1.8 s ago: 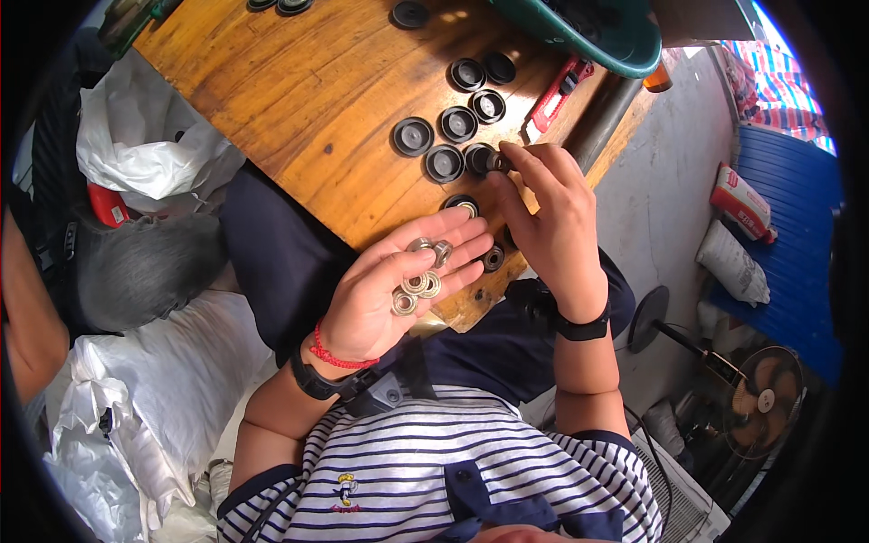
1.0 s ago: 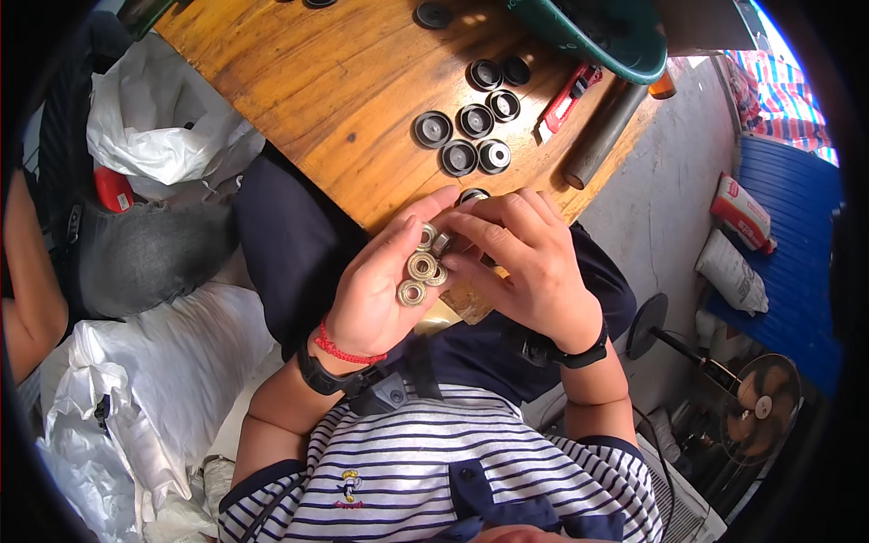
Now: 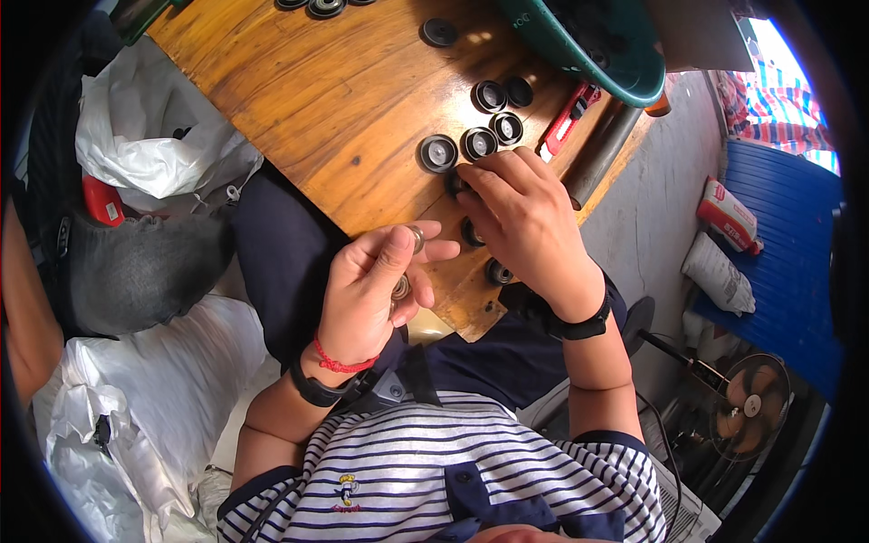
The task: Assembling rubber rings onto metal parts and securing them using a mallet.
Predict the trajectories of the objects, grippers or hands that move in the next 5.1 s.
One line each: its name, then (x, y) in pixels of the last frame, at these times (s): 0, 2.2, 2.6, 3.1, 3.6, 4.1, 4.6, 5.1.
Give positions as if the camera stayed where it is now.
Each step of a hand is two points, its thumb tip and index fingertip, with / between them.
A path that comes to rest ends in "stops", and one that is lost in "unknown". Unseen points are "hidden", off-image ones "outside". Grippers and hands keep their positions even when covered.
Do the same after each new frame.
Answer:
handful of metal bearings: (405, 269) (438, 246) (429, 219) (442, 209) (488, 229) (465, 234) (439, 240) (509, 122)
black rubber ring cap: (478, 144) (478, 144) (478, 144) (482, 133) stops
black rubber ring cap: (505, 129) (505, 129) (505, 129) (505, 129) (505, 129) (520, 118) (515, 152) hidden
left hand: (394, 225)/(434, 230) (356, 200)/(456, 186) (419, 221)/(436, 173) (434, 218)/(445, 176) (477, 238)/(489, 205) (455, 222)/(476, 198) (393, 194)/(463, 175) (433, 230)/(434, 151)
right hand: (470, 202)/(468, 177) (437, 315)/(434, 278) (494, 152)/(499, 123) (492, 153)/(493, 118) (500, 253)/(491, 216) (531, 131)/(538, 109) (526, 171)/(526, 145) (512, 145)/(520, 118)

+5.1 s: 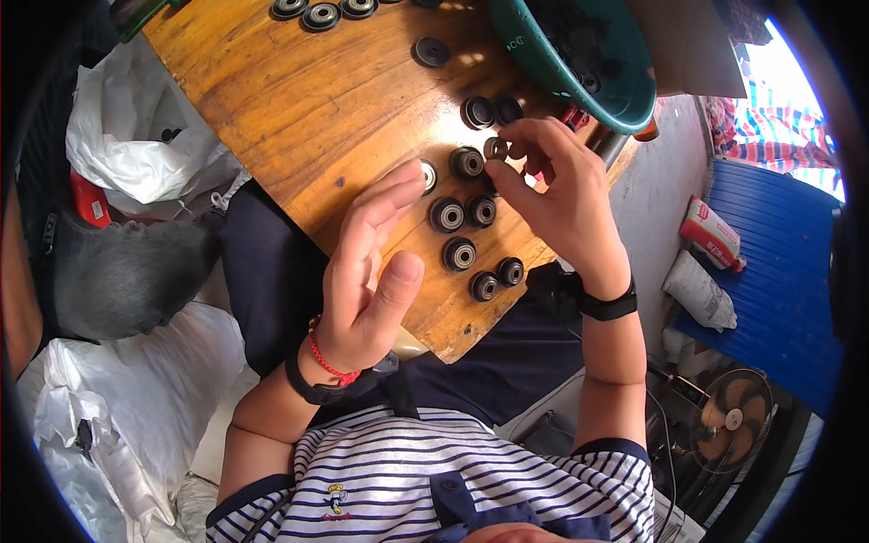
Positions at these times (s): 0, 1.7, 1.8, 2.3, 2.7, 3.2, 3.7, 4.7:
amber-headed mallet: (646, 132) (646, 132) (646, 132) (646, 132) (646, 132) (646, 132) (646, 132) (549, 371)
small metal bearing: hidden hidden hidden (527, 297) (533, 237) (518, 109) (505, 140) (504, 141)
black rubber ring cap: (506, 110) (506, 110) (506, 110) (506, 110) (506, 110) (512, 112) (503, 141) (503, 143)
black rubber ring cap: (485, 285) (485, 285) (485, 285) (485, 285) (485, 285) (485, 285) (485, 285) (473, 319)
left hand: (413, 260)/(418, 177) (359, 228)/(347, 191) (368, 232)/(358, 198) (430, 227)/(424, 186) (447, 237)/(442, 200) (458, 249)/(455, 211) (453, 244)/(453, 206) (462, 333)/(483, 288)
right hand: (497, 171)/(507, 144) (426, 276)/(427, 274) (423, 277)/(428, 276) (526, 302)/(522, 299) (528, 250)/(540, 233) (526, 126)/(533, 104) (517, 157)/(521, 133) (540, 406)/(526, 380)

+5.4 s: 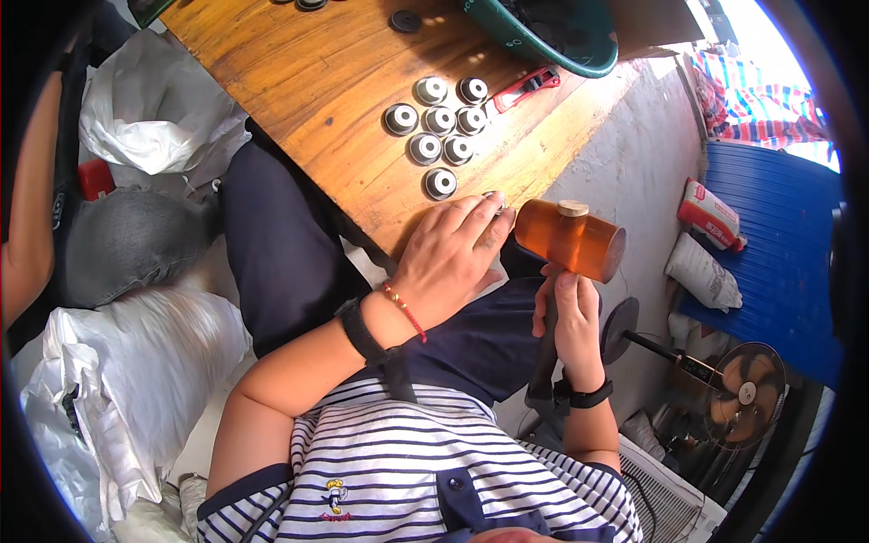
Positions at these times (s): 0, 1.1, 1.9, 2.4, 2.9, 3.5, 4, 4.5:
amber-headed mallet: (569, 240) (561, 254) (552, 254) (535, 255) (513, 244) (541, 245) (636, 335) (565, 244)
black rubber ring cap: (425, 148) (425, 148) (425, 148) (425, 148) (425, 148) (433, 151) (359, 73) (359, 73)
black rubber ring cap: (440, 183) (440, 183) (440, 183) (474, 245) (330, 79) stops
black rubber ring cap: (494, 201) (486, 243) (350, 54) (335, 53) stops
left hand: (494, 274)/(508, 208) (462, 261)/(473, 224) (351, 73)/(330, 53) (442, 268)/(465, 235) (449, 276)/(460, 194) (419, 177)/(427, 139) (457, 290)/(454, 207) (464, 270)/(481, 221)
right hand: (568, 270)/(543, 271) (555, 287)/(517, 288) (544, 283)/(509, 283) (527, 288)/(502, 284) (510, 283)/(508, 275) (546, 277)/(508, 280) (550, 322)/(543, 293) (567, 278)/(523, 276)

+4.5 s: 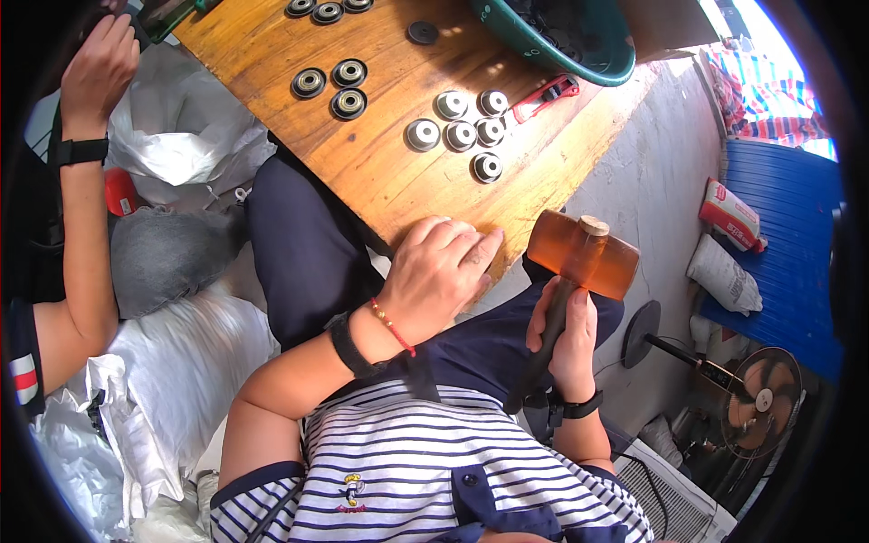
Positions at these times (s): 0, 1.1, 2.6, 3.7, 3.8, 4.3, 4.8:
amber-headed mallet: (584, 255) (517, 261) (583, 256) (531, 271) (582, 270) (587, 264) (643, 313)
black rubber ring cap: (451, 105) (451, 105) (451, 105) (451, 105) (451, 105) (458, 106) (445, 126)
black rubber ring cap: (459, 136) (459, 136) (459, 136) (484, 256) (486, 268) (448, 215) (405, 160)
left hand: (485, 281)/(501, 234) (476, 286)/(470, 198) (473, 270)/(490, 237) (482, 296)/(478, 221) (489, 295)/(495, 225) (466, 162)/(469, 108) (476, 299)/(477, 242)
right hand: (586, 289)/(543, 286) (520, 299)/(522, 305) (578, 291)/(547, 289) (532, 308)/(533, 310) (574, 306)/(551, 302) (587, 298)/(548, 296) (609, 348)/(586, 318)

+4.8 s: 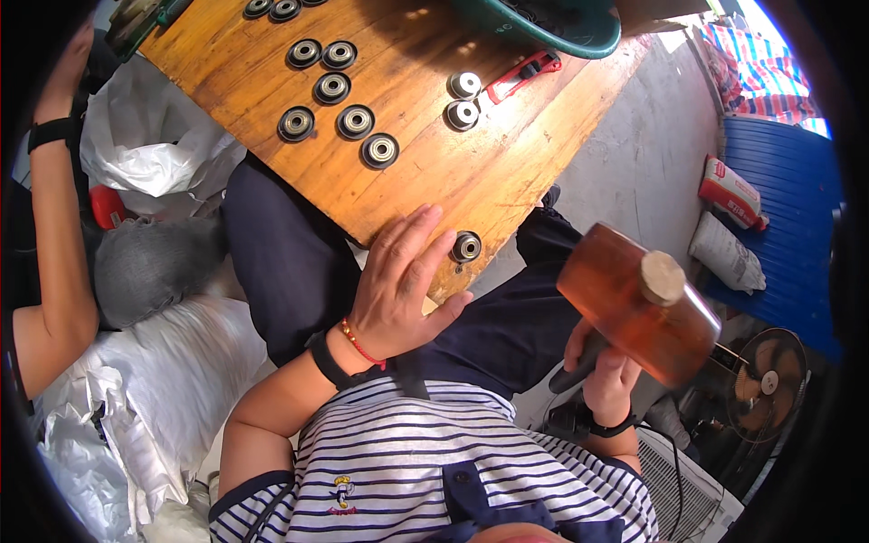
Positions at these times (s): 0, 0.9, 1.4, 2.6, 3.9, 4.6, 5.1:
amber-headed mallet: (638, 305) (570, 259) (649, 328) (547, 270) (624, 61) stops
small metal bearing: (466, 84) (466, 84) (466, 84) (475, 238) hidden hidden hidden
black rubber ring cap: (462, 114) (473, 131) (422, 156) (422, 156) (422, 156) hidden hidden
black rubber ring cap: (464, 86) (464, 86) (464, 86) (476, 239) hidden hidden hidden
left hand: (462, 293)/(458, 234) (468, 196)/(478, 136) (451, 294)/(425, 225) (465, 307)/(473, 237) (452, 266)/(480, 245) (405, 187)/(451, 147) (316, 60)/(343, 26)
right hand: (601, 344)/(578, 311) (563, 298)/(537, 297) (615, 381)/(574, 317) (541, 313)/(528, 304) (572, 69)/(591, 64) (496, 183)/(497, 139) (578, 92)/(573, 46)

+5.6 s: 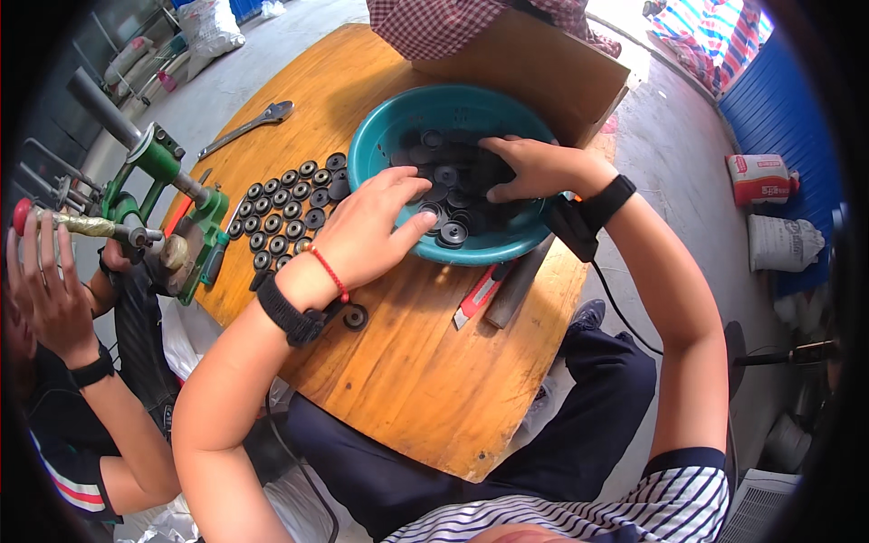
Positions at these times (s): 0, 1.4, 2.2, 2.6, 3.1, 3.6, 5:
handful of black rubber caps: (455, 190) (430, 316) (439, 366) stops
left hand: (430, 223)/(421, 186) (440, 357)/(434, 299) (419, 396)/(408, 359) (436, 403)/(416, 391) (436, 422)/(392, 414) (432, 416)/(424, 402) (396, 413)/(381, 388)
right hand: (496, 196)/(487, 143) (441, 350)/(425, 303) (470, 394)/(461, 353) (489, 406)/(483, 375) (520, 399)/(531, 367) (506, 396)/(505, 379) (499, 401)/(508, 376)

